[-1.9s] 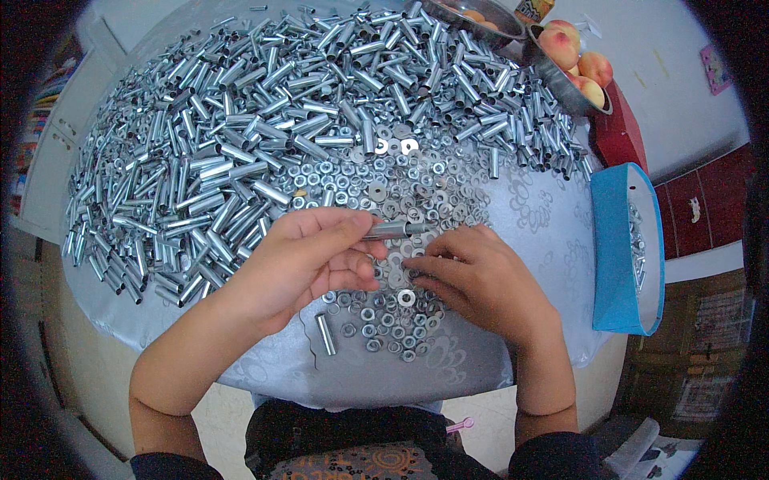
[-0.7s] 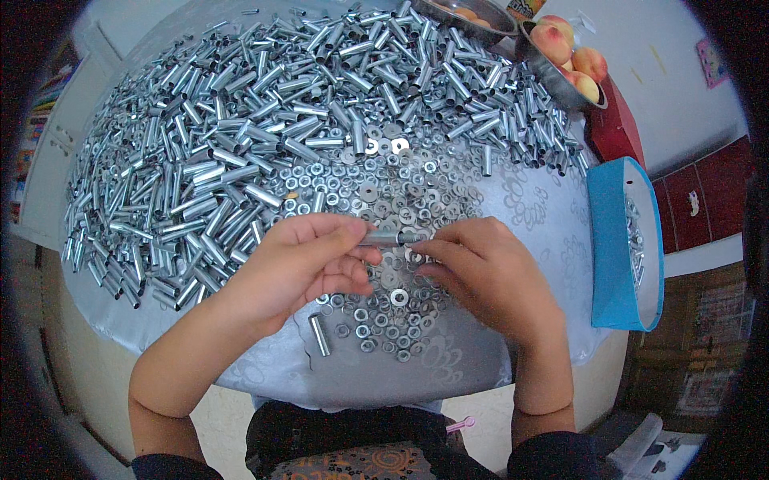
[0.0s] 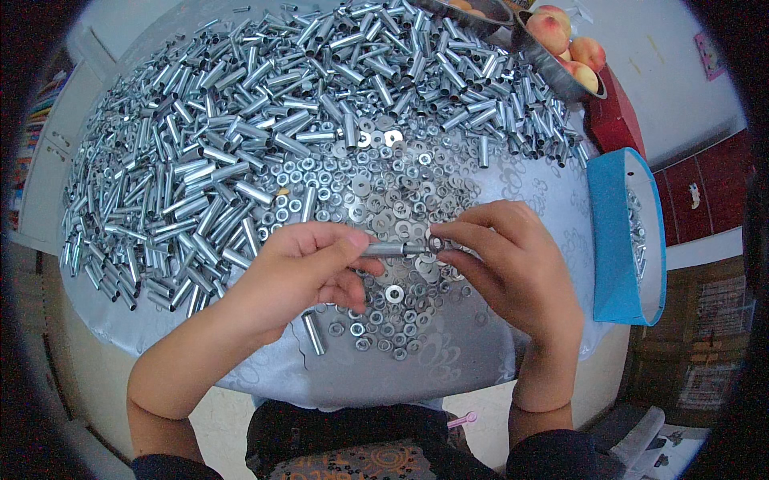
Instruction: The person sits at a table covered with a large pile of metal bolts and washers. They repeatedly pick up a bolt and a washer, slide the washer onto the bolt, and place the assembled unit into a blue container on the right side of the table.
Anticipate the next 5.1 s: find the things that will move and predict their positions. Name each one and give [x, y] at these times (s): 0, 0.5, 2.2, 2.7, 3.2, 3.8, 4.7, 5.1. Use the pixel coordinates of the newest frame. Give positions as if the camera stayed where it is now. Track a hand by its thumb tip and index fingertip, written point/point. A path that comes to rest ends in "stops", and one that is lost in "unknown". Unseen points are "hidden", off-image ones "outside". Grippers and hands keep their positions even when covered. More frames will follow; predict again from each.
metal bolt with sleeve: [384, 250] [388, 256] [371, 224] [373, 226] [373, 225] [373, 226] [382, 247] [386, 253]
left hand: [357, 234]/[372, 247] [363, 241]/[378, 256] [340, 210]/[358, 220] [341, 214]/[361, 230] [341, 213]/[362, 230] [341, 213]/[362, 230] [355, 231]/[371, 245] [359, 237]/[375, 249]
right hand: [449, 261]/[448, 236] [450, 273]/[446, 247] [432, 271]/[430, 253] [409, 288]/[402, 269] [413, 283]/[409, 265] [413, 284]/[401, 265] [447, 260]/[444, 235] [454, 268]/[446, 234]

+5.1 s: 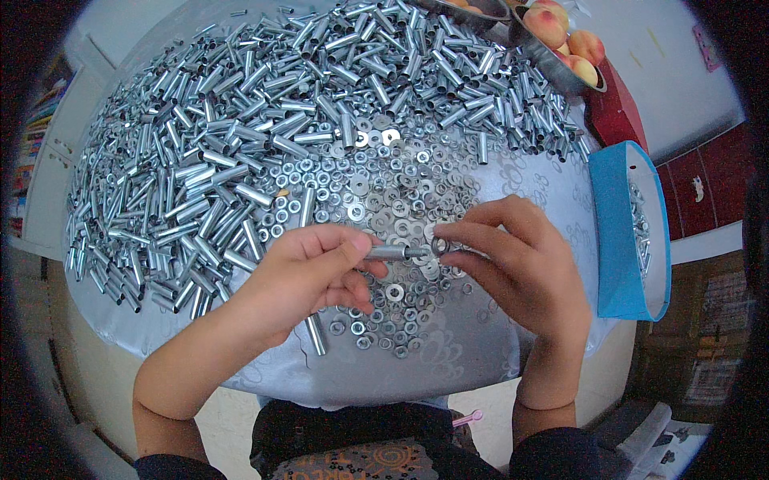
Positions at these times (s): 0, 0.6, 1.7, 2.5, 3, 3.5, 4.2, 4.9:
metal bolt with sleeve: [386, 252] [389, 254] [400, 271] [376, 225] [382, 236] [382, 239] [391, 249] [403, 259]
small metal ring washer: [440, 245] [427, 254] [429, 281] hidden hidden hidden hidden hidden
metal hex nut: hidden hidden hidden [369, 296] [422, 233] [413, 236] [423, 252] [429, 265]
left hand: [358, 236]/[375, 248] [362, 240]/[379, 254] [371, 244]/[394, 265] [344, 210]/[367, 240] [350, 224]/[372, 249] [350, 228]/[375, 242] [363, 252]/[376, 237] [373, 257]/[387, 244]
right hand: [454, 265]/[444, 231] [443, 273]/[438, 241] [411, 305]/[406, 249] [389, 313]/[383, 292] [423, 253]/[428, 220] [421, 256]/[419, 222] [422, 249]/[427, 255] [420, 252]/[425, 260]

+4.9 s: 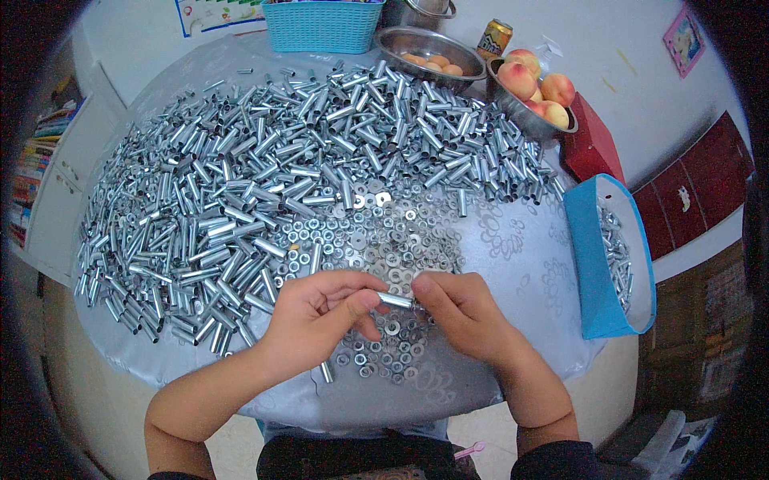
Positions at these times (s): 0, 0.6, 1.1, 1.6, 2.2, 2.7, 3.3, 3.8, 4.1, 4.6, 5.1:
metal bolt with sleeve: [395, 300] [389, 295] [392, 302] [391, 303] [388, 301] [383, 298] [366, 332] [378, 339] hidden hidden hidden
left hand: [371, 298]/[382, 289] [367, 293]/[378, 284] [368, 298]/[379, 291] [366, 299]/[377, 292] [362, 298]/[374, 287] [362, 302]/[369, 286] [362, 311]/[353, 332] [365, 333]/[345, 336] [360, 300]/[343, 252] [290, 229]/[291, 212] [307, 252]/[299, 242]
right hand: [409, 293]/[414, 300] [400, 312]/[403, 292] [402, 322]/[406, 298] [403, 321]/[408, 302] [396, 322]/[404, 301] [395, 317]/[406, 308] [375, 362]/[380, 325] [380, 310]/[396, 356] [536, 194]/[520, 213] [540, 190]/[520, 194] [371, 364]/[363, 353]

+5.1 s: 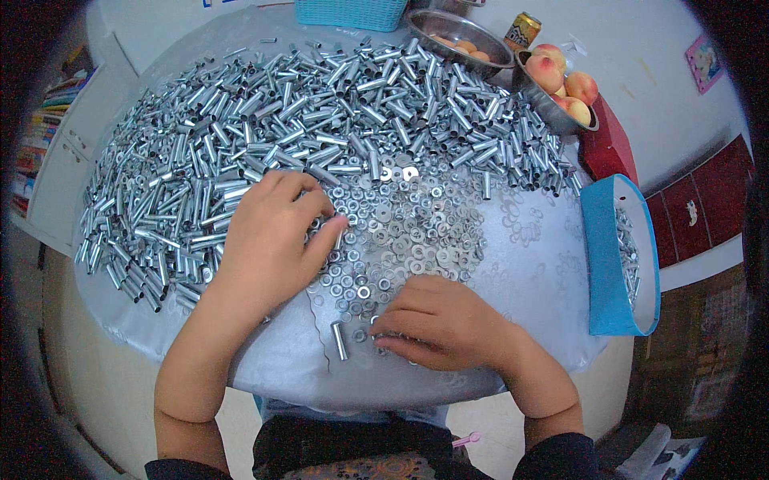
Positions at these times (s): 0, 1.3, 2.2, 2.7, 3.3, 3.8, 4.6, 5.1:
metal sleeve tube: [340, 341] [340, 324] [383, 264] [378, 265] [375, 272] [400, 286] [378, 261] [364, 245]
metal bolt: hidden hidden [347, 260] [348, 265] [351, 273] hidden hidden [382, 248]
left hand: [330, 220]/[322, 210] [284, 245]/[279, 236] [337, 251]/[340, 253] [379, 279]/[382, 261] [378, 288]/[373, 269] [385, 275]/[385, 264] [403, 280]/[417, 265] [355, 237]/[359, 242]
right hand: [389, 342]/[381, 330] [367, 353]/[350, 339] [402, 284]/[404, 256] [398, 291]/[393, 241] [395, 287]/[390, 225] [389, 304]/[370, 258] [382, 298]/[382, 232] [447, 240]/[453, 212]

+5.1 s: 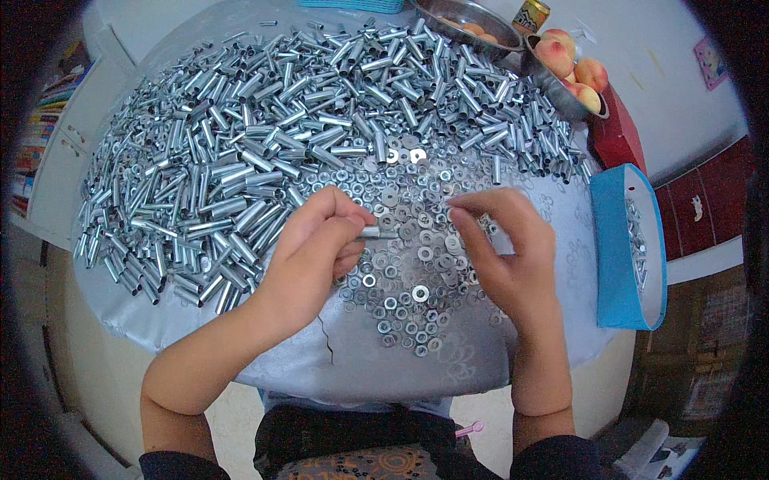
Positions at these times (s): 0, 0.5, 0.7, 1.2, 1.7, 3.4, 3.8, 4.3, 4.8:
metal sleeve tube: [369, 232] [367, 235] [368, 234] [371, 234] [373, 238] [348, 222] [354, 227] [371, 247] [376, 250]
metal bolt: [388, 234] [386, 239] [386, 236] [387, 236] [391, 240] [373, 217] [380, 225] [397, 248] [403, 252]
flat metal washer: hidden hidden hidden [428, 233] [427, 228] [365, 219] [373, 225] [391, 246] [395, 251]
metal hex nut: hidden hidden hidden hidden hidden [389, 273] [395, 266] [412, 250] [414, 253]
left hand: [359, 223]/[364, 228] [355, 220]/[361, 226] [356, 219]/[362, 225] [359, 222]/[364, 227] [361, 223]/[367, 227] [337, 198]/[357, 206] [345, 206]/[367, 215] [365, 226]/[382, 236] [370, 232]/[381, 239]
right hand: [457, 226]/[463, 197] [433, 249]/[433, 230] [435, 246]/[435, 226] [432, 244]/[436, 232] [435, 238]/[439, 222] [401, 289]/[390, 265] [409, 275]/[402, 253] [417, 269]/[419, 227] [417, 275]/[415, 231]

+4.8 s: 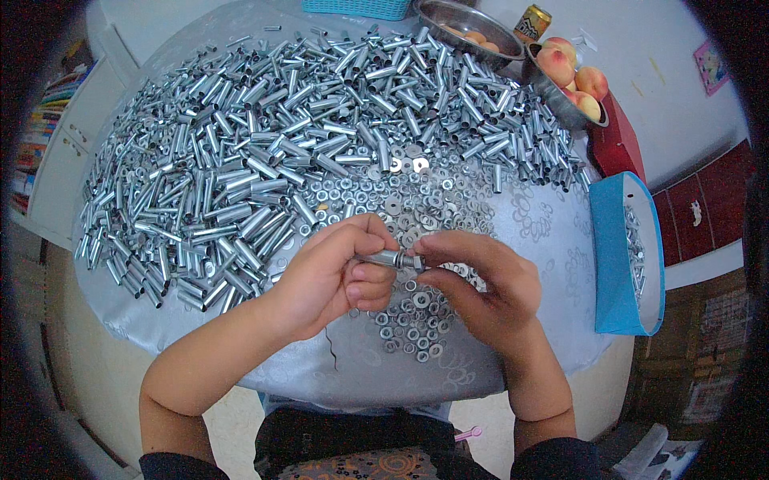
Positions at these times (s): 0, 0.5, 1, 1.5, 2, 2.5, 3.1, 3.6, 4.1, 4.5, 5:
metal sleeve tube: [381, 258] [393, 258] [395, 258] [401, 266] [403, 274] [402, 271] [395, 263] [395, 263] [392, 265] [396, 278] [398, 275]
metal bolt: [407, 260] [412, 259] [415, 262] [420, 269] [421, 277] [420, 276] [413, 265] [412, 266] [409, 267] [419, 280] [416, 281]
flat metal washer: [400, 259] [405, 258] [407, 260] [413, 267] [414, 276] [413, 274] [406, 265] [406, 265] [404, 267] [415, 280] [410, 278]
metal hex nut: [418, 262] [423, 259] [424, 263] [429, 270] [430, 279] [429, 279] [421, 265] [420, 268] [416, 268] [426, 282] [421, 283]
left hand: [376, 241]/[386, 247] [383, 241]/[389, 248] [384, 244]/[392, 249] [390, 249]/[396, 256] [393, 254]/[399, 261] [391, 253]/[398, 261] [386, 249]/[394, 256] [385, 248]/[393, 255] [384, 246]/[390, 255] [393, 276]/[399, 268] [386, 255]/[396, 262]
right hand: [421, 283]/[420, 240] [423, 273]/[420, 249] [417, 273]/[415, 251] [408, 289]/[416, 258] [406, 299]/[420, 270] [410, 300]/[421, 259] [414, 294]/[424, 246] [420, 289]/[427, 256] [421, 288]/[426, 265] [421, 267]/[411, 286] [414, 297]/[421, 267]

